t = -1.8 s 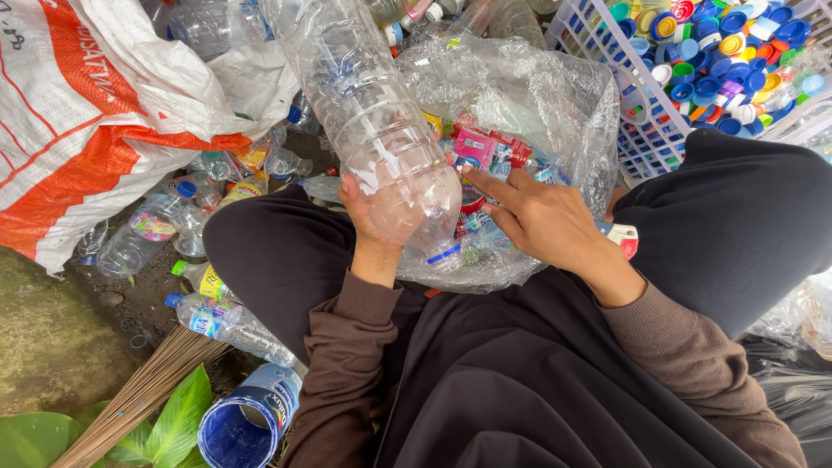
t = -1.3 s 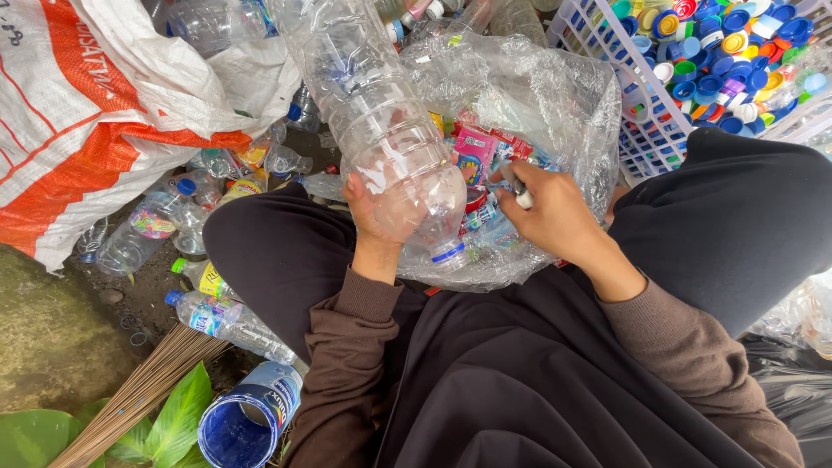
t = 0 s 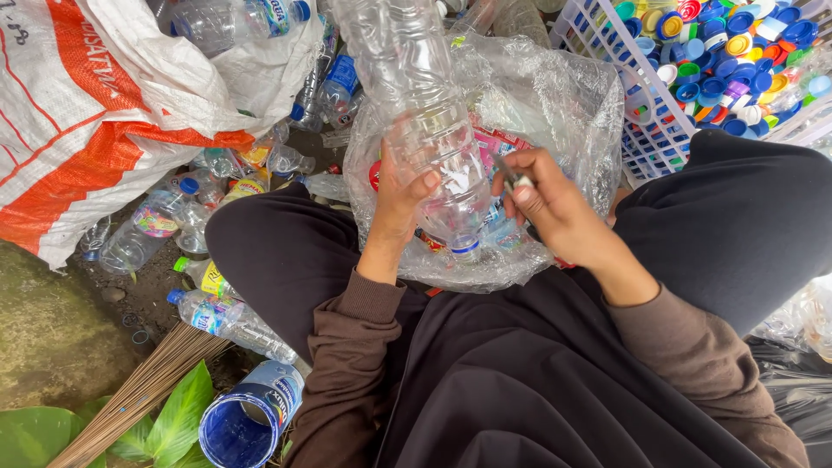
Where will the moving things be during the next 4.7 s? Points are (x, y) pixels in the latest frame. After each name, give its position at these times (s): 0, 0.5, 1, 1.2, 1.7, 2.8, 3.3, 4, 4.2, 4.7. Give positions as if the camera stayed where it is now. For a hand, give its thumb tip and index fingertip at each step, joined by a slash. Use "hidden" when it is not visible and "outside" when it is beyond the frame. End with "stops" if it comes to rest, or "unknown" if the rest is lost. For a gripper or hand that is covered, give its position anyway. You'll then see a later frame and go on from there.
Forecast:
large clear plastic bottle: (413, 97) (435, 105) (432, 103) (433, 103) (426, 96) (421, 96) (405, 94) (404, 95) (401, 95) (394, 93)
red, white and blue utility knife: (520, 189) (571, 211) (520, 205) (539, 212) (520, 212) (511, 210) (560, 214) (520, 190) (507, 204) (516, 196)
left hand: (445, 179)/(412, 115) (447, 180)/(426, 128) (445, 175)/(426, 129) (449, 177)/(422, 129) (453, 177)/(417, 124) (455, 175)/(404, 118) (458, 174)/(392, 117) (452, 166)/(389, 118) stops
right hand: (519, 184)/(504, 164) (497, 224)/(470, 183) (503, 214)/(476, 176) (495, 225)/(471, 181) (496, 215)/(469, 188) (493, 225)/(475, 186) (486, 212)/(465, 180) (511, 199)/(486, 159) (493, 216)/(472, 172) (498, 200)/(481, 164)

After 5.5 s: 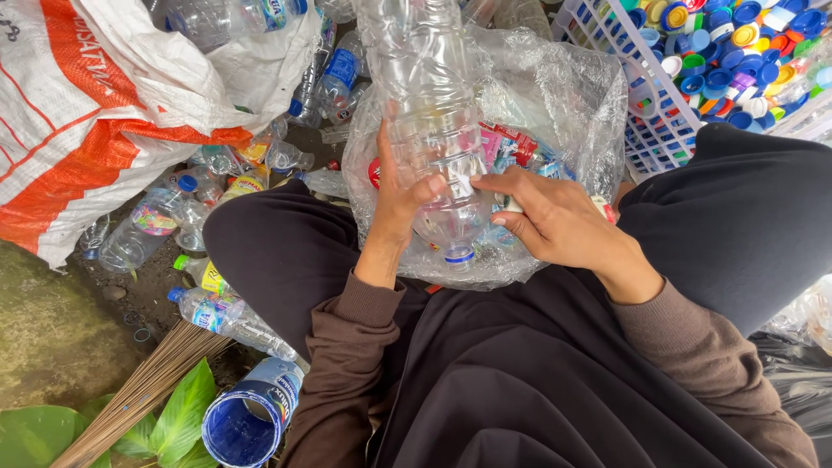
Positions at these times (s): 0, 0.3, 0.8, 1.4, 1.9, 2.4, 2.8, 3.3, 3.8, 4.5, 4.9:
large clear plastic bottle: (424, 94) (424, 94) (398, 83) (312, 81) (287, 97) (281, 195) (288, 233) (314, 272) (294, 256) (288, 238) (256, 179)
red, white and blue utility knife: (539, 205) (538, 209) (516, 202) (507, 189) (520, 195) (517, 211) (510, 205) (515, 218) (525, 234) (528, 232) (554, 206)
left hand: (450, 183)/(395, 104) (439, 178)/(390, 101) (459, 182)/(372, 99) (472, 179)/(365, 130) (467, 186)/(359, 128) (466, 206)/(389, 153) (463, 211)/(392, 156) (413, 267)/(361, 220) (399, 263)/(350, 216) (461, 212)/(409, 152) (452, 212)/(383, 157)
right hand: (498, 212)/(477, 174) (501, 225)/(479, 173) (495, 214)/(476, 164) (488, 192)/(474, 151) (508, 184)/(491, 136) (496, 193)/(476, 144) (495, 201)/(478, 146) (494, 190)/(477, 145) (517, 183)/(490, 143) (515, 187)/(494, 148) (552, 156)/(534, 112)

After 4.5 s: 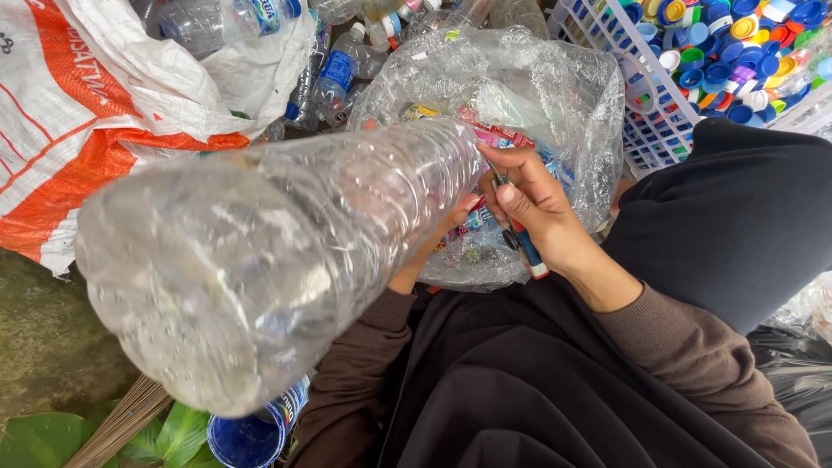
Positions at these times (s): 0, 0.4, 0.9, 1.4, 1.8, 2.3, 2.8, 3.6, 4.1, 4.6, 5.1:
large clear plastic bottle: (286, 241) (254, 183) (274, 179) (298, 161) (503, 230) (509, 104) (468, 89) (460, 123) (474, 155) (472, 196) (460, 153)
red, white and blue utility knife: (519, 230) (544, 205) (532, 228) (549, 219) (560, 208) (572, 195) (549, 202) (562, 195) (550, 177) stops
left hand: (455, 212)/(403, 155) (446, 213)/(378, 160) (444, 213)/(414, 171) (476, 206)/(393, 161) (450, 177)/(439, 173) (500, 241)/(485, 175) (483, 191)/(463, 168) (455, 187)/(449, 153) (477, 198)/(459, 172) (458, 171)/(444, 163) (464, 170)/(433, 137)
right hand: (505, 187)/(485, 149) (540, 156)/(522, 114) (507, 187)/(488, 143) (528, 167)/(521, 120) (559, 192)/(495, 182) (517, 181)/(547, 123) (483, 199)/(506, 188) (507, 192)/(521, 182) (501, 194)/(517, 183) (490, 196)/(504, 178) (495, 179)/(503, 167)

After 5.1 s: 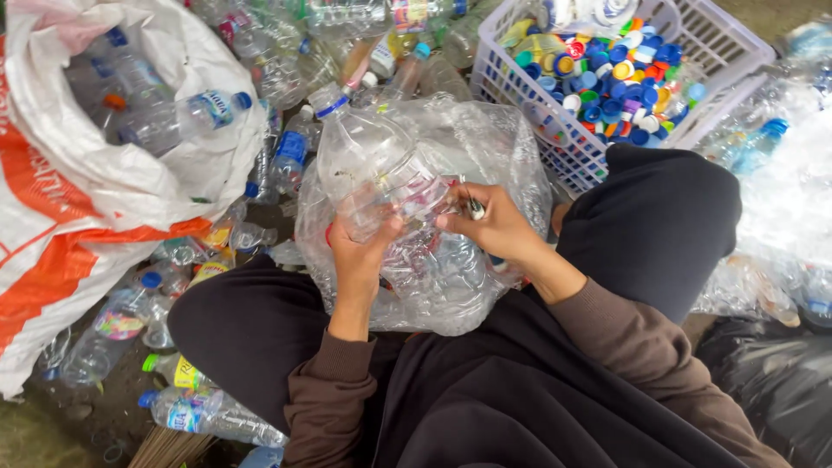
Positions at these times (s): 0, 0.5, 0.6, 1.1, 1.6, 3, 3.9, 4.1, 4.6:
large clear plastic bottle: (400, 205) (389, 195) (486, 130) (787, 194) hidden hidden hidden hidden hidden
red, white and blue utility knife: (477, 212) (580, 231) (608, 236) (802, 271) (474, 267) (476, 292) (515, 259) (549, 234) (609, 228)
left hand: (406, 220)/(375, 195) (350, 224)/(335, 190) (332, 207)/(334, 184) (358, 211)/(357, 196) (394, 212)/(398, 193) (406, 242)/(406, 247) (385, 237)/(398, 233) (385, 242)/(375, 237) (250, 131)/(237, 116)
right hand: (435, 224)/(441, 212) (456, 229)/(465, 230) (563, 183)/(555, 174) (607, 158)/(601, 152) (444, 227)/(444, 219) (442, 266)/(436, 258) (507, 192)/(498, 201) (546, 165)/(539, 165) (615, 173)/(597, 159)

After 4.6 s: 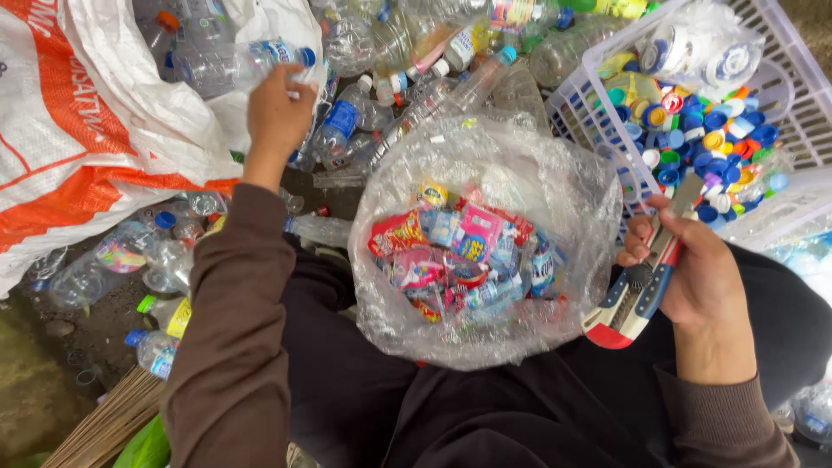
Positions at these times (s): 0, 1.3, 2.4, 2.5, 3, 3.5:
red, white and blue utility knife: (646, 270) (611, 311) (514, 306) stops
small blue-label bottle with white cap: (341, 120) (398, 110) (469, 228) stops
left hand: (309, 87)/(300, 69) (400, 146)/(402, 141) (490, 261)/(449, 211) (493, 262)/(449, 211) (486, 257)/(438, 214) (478, 256)/(432, 213)
right hand: (668, 217)/(653, 199) (612, 248)/(591, 247) (503, 279)/(503, 264) (504, 277)/(504, 266) (499, 279)/(500, 263) (493, 281)/(499, 268)

